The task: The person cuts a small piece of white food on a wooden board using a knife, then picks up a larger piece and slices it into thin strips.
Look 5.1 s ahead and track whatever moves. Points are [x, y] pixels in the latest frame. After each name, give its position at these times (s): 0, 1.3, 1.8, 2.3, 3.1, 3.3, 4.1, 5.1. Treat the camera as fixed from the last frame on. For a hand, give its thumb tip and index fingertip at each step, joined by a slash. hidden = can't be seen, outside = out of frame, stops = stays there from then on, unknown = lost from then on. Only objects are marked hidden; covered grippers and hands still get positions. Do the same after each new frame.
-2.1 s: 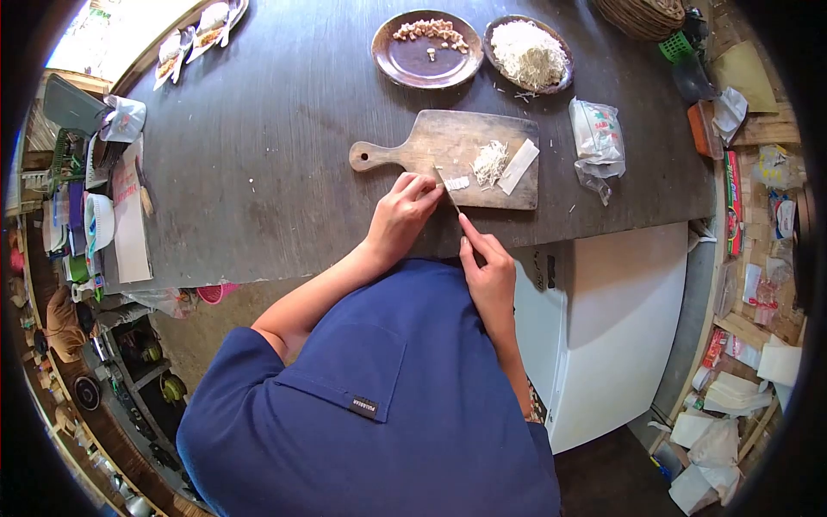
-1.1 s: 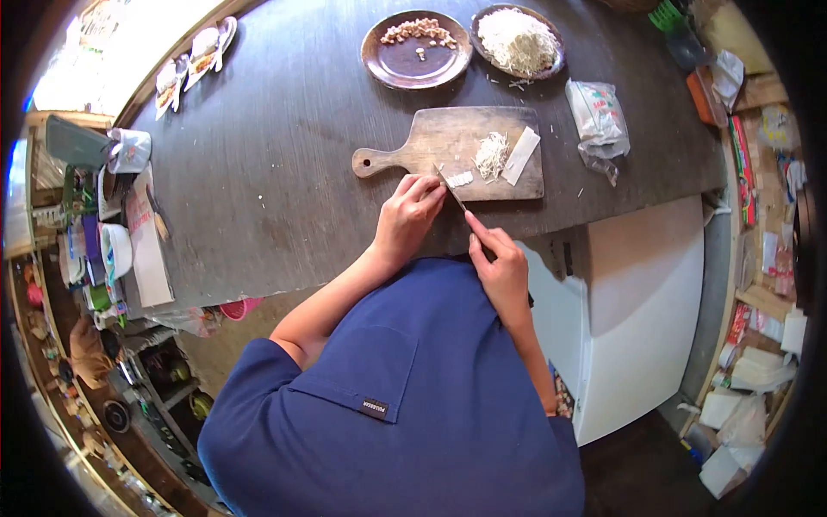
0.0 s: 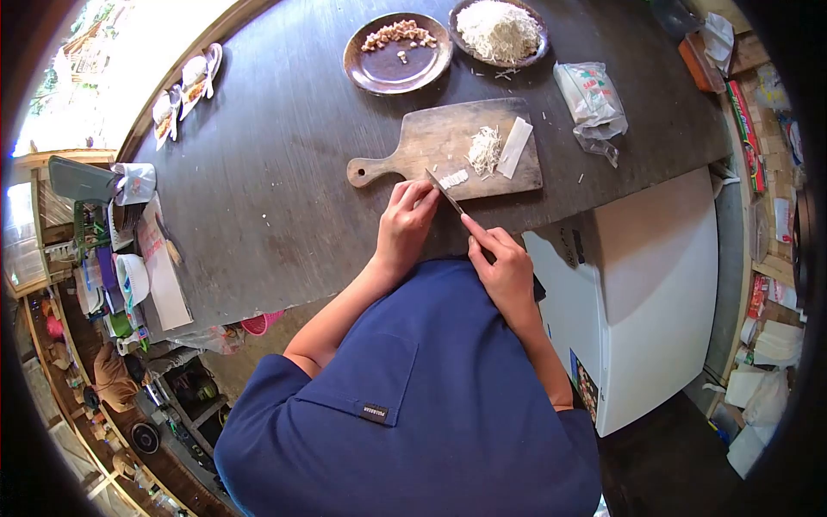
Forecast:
small kitchen knife: [457, 209] [452, 205] [450, 203] [447, 201] [466, 194] [460, 203] [457, 209] [492, 211]
flat white food strip: hidden hidden hidden hidden [434, 189] [433, 190] [412, 185] [453, 176]
left hand: [432, 204]/[436, 190] [432, 204]/[436, 190] [432, 205]/[434, 193] [430, 206]/[433, 192] [431, 204]/[434, 190] [427, 206]/[429, 189] [411, 205]/[411, 180] [441, 191]/[444, 172]

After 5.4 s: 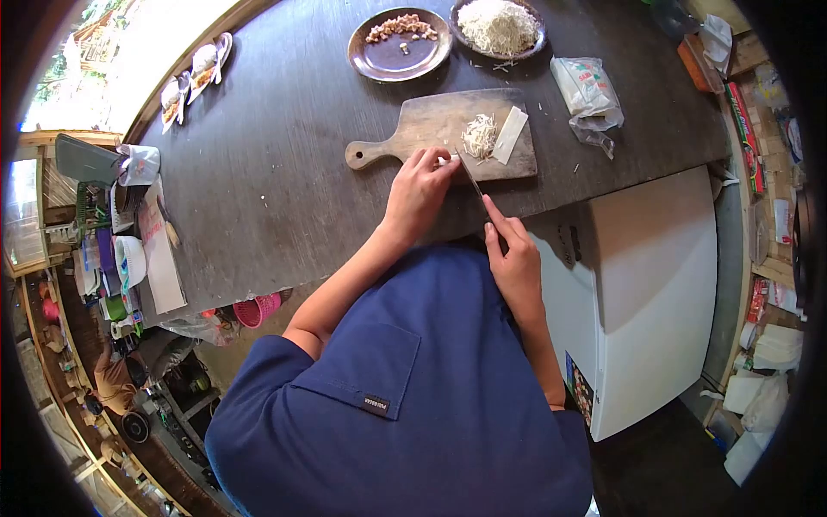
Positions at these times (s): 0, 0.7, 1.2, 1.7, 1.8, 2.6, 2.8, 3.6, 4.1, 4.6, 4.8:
small kitchen knife: [478, 191] [474, 192] [471, 188] [471, 187] [467, 179] [465, 180] [466, 189] [465, 187] [459, 183] [465, 193] [461, 186]
right hand: [488, 228]/[485, 197] [483, 233]/[478, 201] [481, 228]/[476, 194] [479, 227]/[474, 195] [476, 220]/[471, 188] [477, 218]/[473, 187] [476, 225]/[470, 194] [473, 221]/[469, 192] [467, 217]/[463, 189] [474, 224]/[472, 196] [468, 218]/[465, 190]

